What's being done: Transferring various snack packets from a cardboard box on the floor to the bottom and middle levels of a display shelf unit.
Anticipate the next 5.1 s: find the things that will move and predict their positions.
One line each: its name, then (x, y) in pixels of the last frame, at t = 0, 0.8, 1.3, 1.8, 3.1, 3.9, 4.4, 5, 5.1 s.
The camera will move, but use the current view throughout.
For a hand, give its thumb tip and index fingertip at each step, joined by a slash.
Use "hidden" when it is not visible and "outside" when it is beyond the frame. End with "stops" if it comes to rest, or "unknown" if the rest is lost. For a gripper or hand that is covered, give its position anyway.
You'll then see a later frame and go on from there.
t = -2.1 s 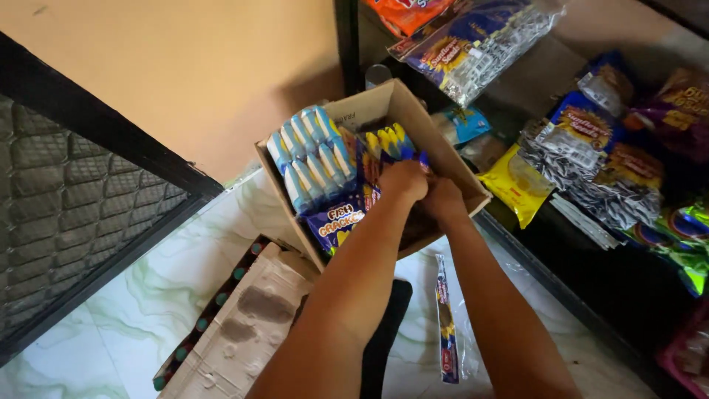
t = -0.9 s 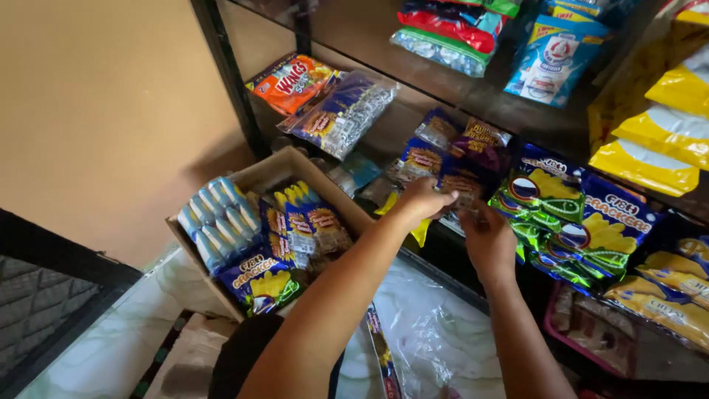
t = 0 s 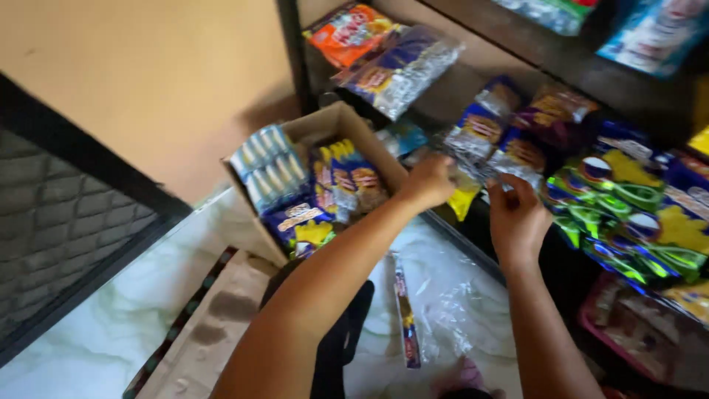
blue sunflower seeds packet: (367, 186) (364, 178) (371, 155) (405, 165) (522, 160) stops
blue sunflower seeds packet: hidden hidden hidden hidden (335, 194) (363, 172) (380, 159) (475, 149) (475, 153)
left hand: (457, 182)/(451, 163) (371, 179)/(374, 181) (378, 152)/(365, 153) (391, 162)/(399, 156) (494, 159)/(491, 154) (353, 169)/(349, 169) (367, 161)/(352, 156) (450, 149)/(451, 142) (450, 146)/(453, 142)
right hand: (489, 184)/(501, 181) (370, 198)/(378, 199) (379, 173)/(381, 164) (431, 188)/(439, 178) (524, 195)/(527, 197) (365, 191)/(368, 190) (395, 169)/(404, 154) (481, 174)/(487, 158) (486, 176)/(490, 160)

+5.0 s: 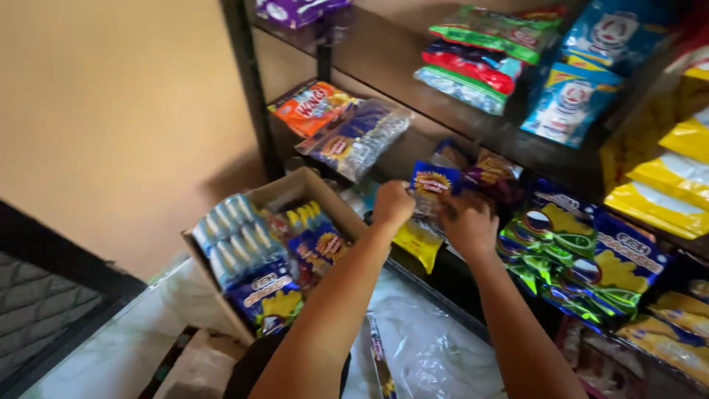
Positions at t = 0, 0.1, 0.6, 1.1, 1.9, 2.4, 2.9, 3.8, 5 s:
blue sunflower seeds packet: (328, 246) (328, 246) (328, 246) (328, 246) (333, 228) (336, 217) (446, 201) (476, 207) (476, 207)
blue sunflower seeds packet: (307, 257) (307, 257) (307, 257) (307, 257) (307, 257) (307, 257) (307, 257) (307, 257) (315, 236)
left hand: (410, 191)/(411, 186) (411, 189)/(413, 186) (425, 182)/(416, 179) (385, 184)/(373, 189) (332, 223)/(326, 221) (328, 214)/(328, 202) (431, 211)/(418, 194) (450, 210)/(442, 209) (319, 218)/(318, 218)
right hand: (440, 211)/(443, 197) (444, 212)/(446, 198) (442, 238)/(455, 207) (408, 228)/(420, 201) (334, 237)/(337, 232) (357, 227)/(360, 211) (463, 228)/(464, 234) (483, 235)/(490, 225) (327, 251)/(333, 228)

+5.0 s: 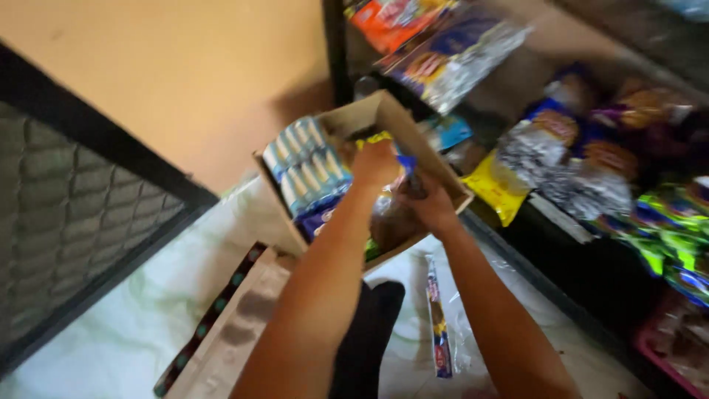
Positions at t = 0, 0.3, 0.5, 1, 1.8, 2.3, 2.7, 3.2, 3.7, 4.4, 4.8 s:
blue sunflower seeds packet: (397, 183) (465, 160) (578, 146) (625, 163) (619, 169) stops
blue and yellow snack multipack: (305, 164) (305, 164) (305, 164) (305, 164) (311, 163) (353, 109) (559, 372) outside outside outside outside
left hand: (394, 158)/(393, 157) (460, 125)/(443, 100) (530, 154)/(512, 129) (587, 159)/(580, 164) (315, 163)/(301, 166) (332, 135)/(304, 119) (516, 321)/(519, 275) outside/(525, 384) outside/(520, 375) outside outside/(517, 349)
right hand: (400, 197)/(409, 171) (474, 186)/(471, 188) (580, 176)/(571, 188) (645, 198)/(653, 197) (382, 183)/(385, 174) (374, 177)/(399, 136) (561, 386)/(618, 369) outside outside outside outside

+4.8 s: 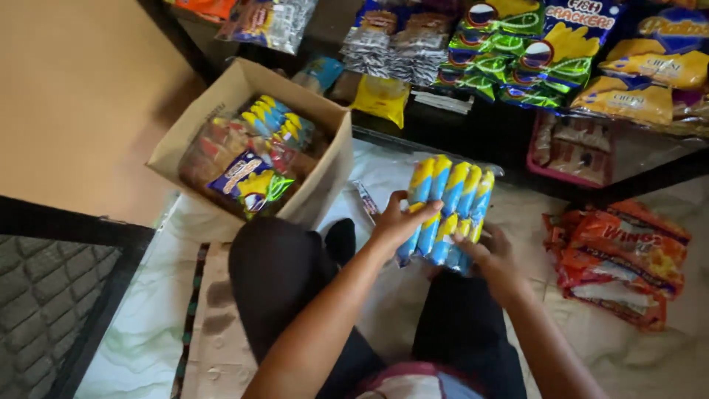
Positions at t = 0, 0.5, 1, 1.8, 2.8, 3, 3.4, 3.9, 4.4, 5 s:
blue and yellow snack multipack: (446, 213) (477, 197) (478, 168) (484, 145) (502, 140) stops
blue Fish Crackers packet: (251, 184) (251, 184) (251, 184) (251, 184) (251, 184) (255, 184) (249, 168) (350, 144) (507, 150) (647, 58)
left hand: (439, 207)/(414, 197) (464, 202)/(443, 183) (467, 178)/(445, 160) (455, 137)/(460, 140) (380, 134)/(379, 144) (263, 150)/(251, 149) (235, 166)/(200, 153) (348, 137)/(332, 125) (474, 151)/(465, 140) (594, 68)/(567, 54)
right hand: (465, 236)/(478, 222) (499, 204)/(503, 199) (502, 185)/(510, 182) (523, 162)/(521, 162) (398, 132)/(390, 131) (282, 159)/(280, 152) (269, 172)/(273, 156) (369, 130)/(369, 118) (527, 125)/(513, 127) (649, 71)/(668, 58)

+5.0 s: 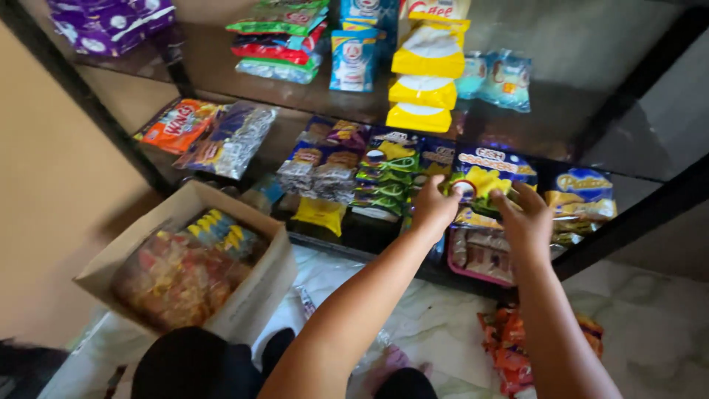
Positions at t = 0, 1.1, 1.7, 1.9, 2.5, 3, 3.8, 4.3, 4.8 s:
blue Fish Crackers packet: (487, 184) (454, 162) (450, 165) (449, 167) (450, 162) (449, 161) (454, 155) (459, 151) (459, 151)
left hand: (463, 189)/(445, 179) (444, 180)/(440, 179) (439, 182)/(435, 184) (439, 184)/(436, 184) (443, 181)/(437, 172) (440, 182)/(432, 177) (453, 188)/(432, 170) (438, 192)/(424, 177) (286, 217)/(288, 214)
right hand: (494, 192)/(509, 183) (463, 161)/(484, 152) (462, 171)/(479, 165) (466, 168)/(479, 168) (465, 166)/(481, 165) (464, 169)/(481, 167) (472, 157)/(488, 155) (463, 170)/(476, 165) (315, 219)/(313, 218)

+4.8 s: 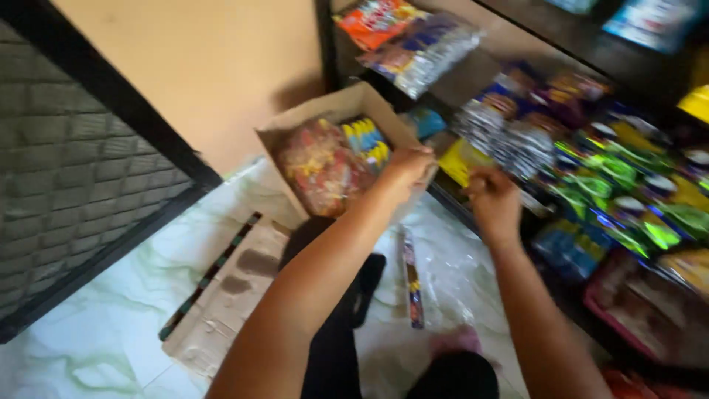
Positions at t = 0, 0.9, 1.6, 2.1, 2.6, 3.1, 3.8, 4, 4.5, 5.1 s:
large clear bag of cracker packets: (323, 168) (306, 158) (542, 216) (655, 353) outside (564, 344) outside outside outside outside
left hand: (434, 156)/(434, 153) (364, 170)/(356, 161) (455, 228)/(445, 121) (557, 302)/(531, 218) (522, 365)/(490, 260) (502, 298)/(487, 247) (562, 323)/(543, 304) (553, 304)/(542, 265) (492, 379)/(503, 310) (479, 377)/(487, 286)
right hand: (473, 174)/(470, 172) (359, 173)/(360, 167) (661, 177)/(610, 158) (593, 311)/(629, 306) (660, 377)/(626, 327) (552, 345)/(567, 342) (638, 380)/(672, 355) (662, 374)/(662, 383) (702, 392)/(707, 372) (668, 323)/(675, 328)

